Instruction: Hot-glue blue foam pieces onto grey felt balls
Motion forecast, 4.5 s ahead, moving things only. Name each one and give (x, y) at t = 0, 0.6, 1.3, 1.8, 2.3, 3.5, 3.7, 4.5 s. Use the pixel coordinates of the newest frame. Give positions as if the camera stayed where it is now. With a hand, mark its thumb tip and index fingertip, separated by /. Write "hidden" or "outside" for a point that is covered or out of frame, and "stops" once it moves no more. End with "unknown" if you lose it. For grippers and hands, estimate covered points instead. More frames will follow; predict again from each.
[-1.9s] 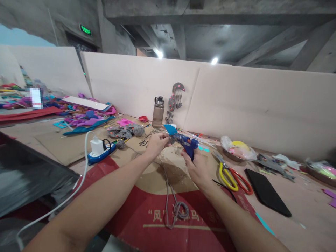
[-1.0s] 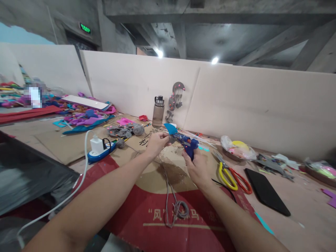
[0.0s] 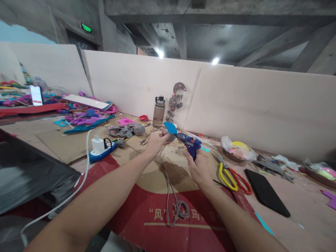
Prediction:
blue hot glue gun: (191, 143) (191, 143) (193, 149) (190, 151) (187, 153) (187, 153) (187, 153) hidden
blue foam crescent with grey wrapping: (171, 131) (170, 130) (171, 131) (181, 138) (179, 135) (181, 137) stops
left hand: (171, 136)/(171, 136) (170, 134)/(170, 135) (172, 135)/(171, 136) (175, 140)/(179, 139) (179, 140)/(179, 140) (179, 141)/(178, 142) (179, 140)/(179, 142) (182, 141)/(182, 142)
right hand: (187, 150)/(187, 147) (188, 150)/(188, 152) (191, 151)/(193, 156) (179, 146)/(183, 144) (187, 144)/(188, 148) (190, 145)/(190, 147) (190, 144)/(190, 146) (191, 146)/(193, 148)

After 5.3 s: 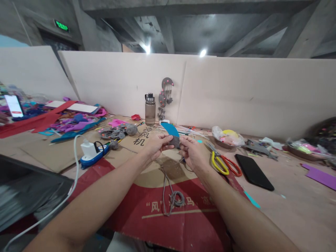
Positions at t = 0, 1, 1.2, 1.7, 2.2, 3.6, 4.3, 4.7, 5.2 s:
blue hot glue gun: hidden hidden hidden hidden hidden (189, 133) (181, 137) stops
blue foam crescent with grey wrapping: (172, 133) (176, 134) (179, 132) (180, 133) (173, 129) (163, 128) (169, 128) stops
left hand: (174, 137)/(173, 138) (181, 143)/(176, 140) (178, 140)/(175, 138) (174, 137)/(173, 137) (167, 133)/(165, 135) (161, 130)/(158, 132) (164, 132)/(161, 133) stops
right hand: (180, 139)/(182, 140) (178, 139)/(177, 139) (178, 139)/(174, 138) (178, 141)/(174, 138) (171, 147)/(166, 143) (184, 140)/(182, 138) (177, 145)/(177, 139) (177, 145)/(178, 141) (178, 145)/(178, 141)

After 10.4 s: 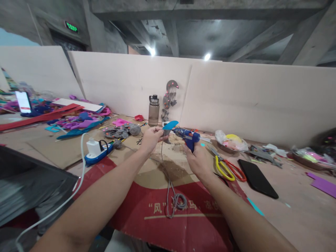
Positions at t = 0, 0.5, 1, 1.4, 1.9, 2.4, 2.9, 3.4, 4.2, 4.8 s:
blue hot glue gun: (190, 137) (188, 138) (187, 139) (187, 139) (189, 138) (188, 146) (195, 150) hidden hidden hidden
blue foam crescent with grey wrapping: (169, 127) (170, 128) (173, 130) (171, 129) (169, 128) (171, 129) (176, 129) (176, 131) (179, 132) (179, 133)
left hand: (165, 131)/(163, 131) (165, 131)/(164, 132) (169, 133)/(166, 134) (166, 131)/(164, 133) (165, 130)/(163, 132) (166, 131)/(164, 132) (168, 133)/(168, 132) stops
right hand: (185, 145)/(186, 141) (184, 145)/(184, 143) (182, 146)/(182, 142) (183, 146)/(183, 143) (185, 144)/(186, 142) (186, 149)/(189, 152) (170, 142)/(176, 138) (178, 138)/(178, 138) (183, 135)/(183, 137) (180, 136)/(180, 139)

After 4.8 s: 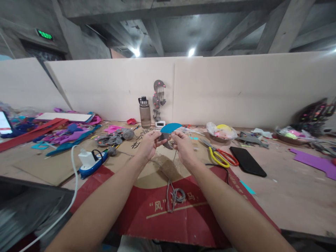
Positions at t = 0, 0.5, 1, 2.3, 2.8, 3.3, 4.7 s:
blue foam crescent with grey wrapping: (170, 131) (169, 131) (170, 131) (170, 131) (170, 131) (170, 131) (177, 129)
right hand: (171, 134)/(172, 137) (170, 135)/(173, 138) (172, 134)/(175, 137) (171, 135)/(173, 139) (172, 134)/(175, 139) (172, 134)/(175, 139) (180, 131)/(181, 135)

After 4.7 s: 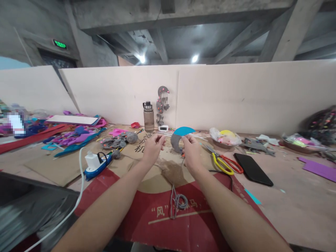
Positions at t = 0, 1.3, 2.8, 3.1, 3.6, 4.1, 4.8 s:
blue hot glue gun: hidden hidden (190, 140) (182, 133) (175, 137) stops
blue foam crescent with grey wrapping: (181, 134) (167, 135) (158, 131) stops
left hand: (166, 137)/(166, 140) (171, 142)/(170, 144) (160, 133)/(162, 136) (161, 135)/(162, 137) stops
right hand: (183, 136)/(184, 140) (174, 143)/(172, 145) (186, 144)/(186, 144) (178, 140)/(179, 136) (174, 145)/(174, 138) stops

